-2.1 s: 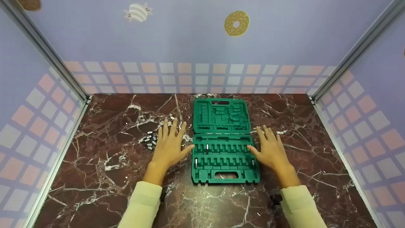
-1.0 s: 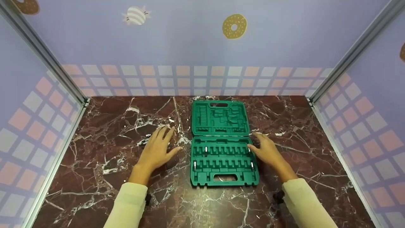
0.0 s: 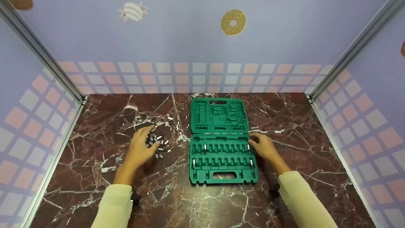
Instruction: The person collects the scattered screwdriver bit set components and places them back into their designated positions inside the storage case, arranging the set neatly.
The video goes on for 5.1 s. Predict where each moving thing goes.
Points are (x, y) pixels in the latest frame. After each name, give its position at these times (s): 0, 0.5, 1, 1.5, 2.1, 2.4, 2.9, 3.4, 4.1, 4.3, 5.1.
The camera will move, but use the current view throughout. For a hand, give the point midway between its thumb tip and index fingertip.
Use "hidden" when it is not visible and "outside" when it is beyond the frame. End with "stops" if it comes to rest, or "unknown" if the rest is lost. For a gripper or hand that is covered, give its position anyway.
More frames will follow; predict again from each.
chrome socket with black bit: hidden (146, 149) (146, 149) (146, 149) (146, 149) (146, 150) (146, 149) (146, 149) (148, 149) (150, 149) (161, 146)
left hand: (154, 131) (142, 138) (139, 141) (144, 145) (147, 146) (146, 147) (147, 147) (147, 147) (148, 146) (149, 145) (161, 143)

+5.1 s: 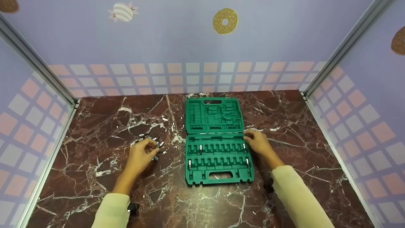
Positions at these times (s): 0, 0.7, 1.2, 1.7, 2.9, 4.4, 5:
chrome socket with black bit: (156, 148) (171, 147) (183, 145) (195, 145) (225, 151) (241, 158) (241, 161)
left hand: (156, 145) (170, 145) (183, 143) (195, 143) (225, 148) (241, 155) (241, 154)

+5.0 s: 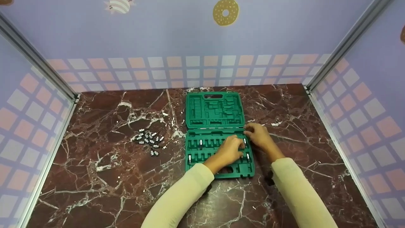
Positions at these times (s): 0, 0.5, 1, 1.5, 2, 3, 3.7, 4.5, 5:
left hand: (241, 149) (241, 149) (241, 148) (240, 147) (233, 145) (202, 140) (176, 134) (149, 136) (142, 140)

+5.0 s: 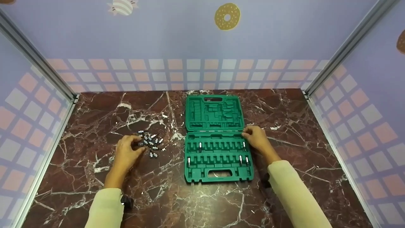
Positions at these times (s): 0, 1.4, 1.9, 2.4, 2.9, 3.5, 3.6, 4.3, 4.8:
chrome socket with black bit: (140, 144) (139, 145) (141, 144) (146, 142) (158, 140) (174, 140) (177, 140) (202, 143) (219, 147)
left hand: (141, 141) (140, 142) (140, 143) (145, 140) (157, 137) (174, 138) (176, 138) (202, 141) (220, 145)

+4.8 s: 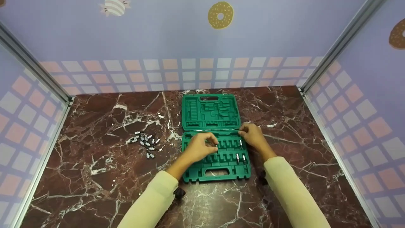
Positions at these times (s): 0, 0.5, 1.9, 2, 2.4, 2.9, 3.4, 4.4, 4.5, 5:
chrome socket with black bit: (216, 146) (224, 149) (231, 156) stops
left hand: (216, 144) (224, 148) (231, 151) (231, 151) (231, 151) (231, 150) (230, 149) (213, 146) (211, 146) (194, 142)

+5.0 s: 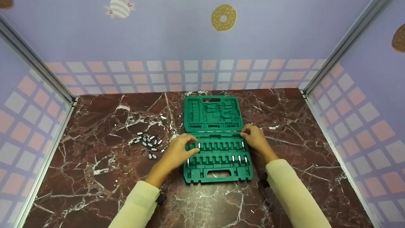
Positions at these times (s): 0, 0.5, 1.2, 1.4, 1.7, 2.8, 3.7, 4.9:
chrome socket with black bit: (136, 141) (136, 141) (136, 141) (136, 141) (136, 141) (136, 142) (137, 141) (146, 137)
left hand: (196, 143) (177, 142) (146, 138) (140, 139) (136, 139) (135, 139) (135, 140) (146, 135)

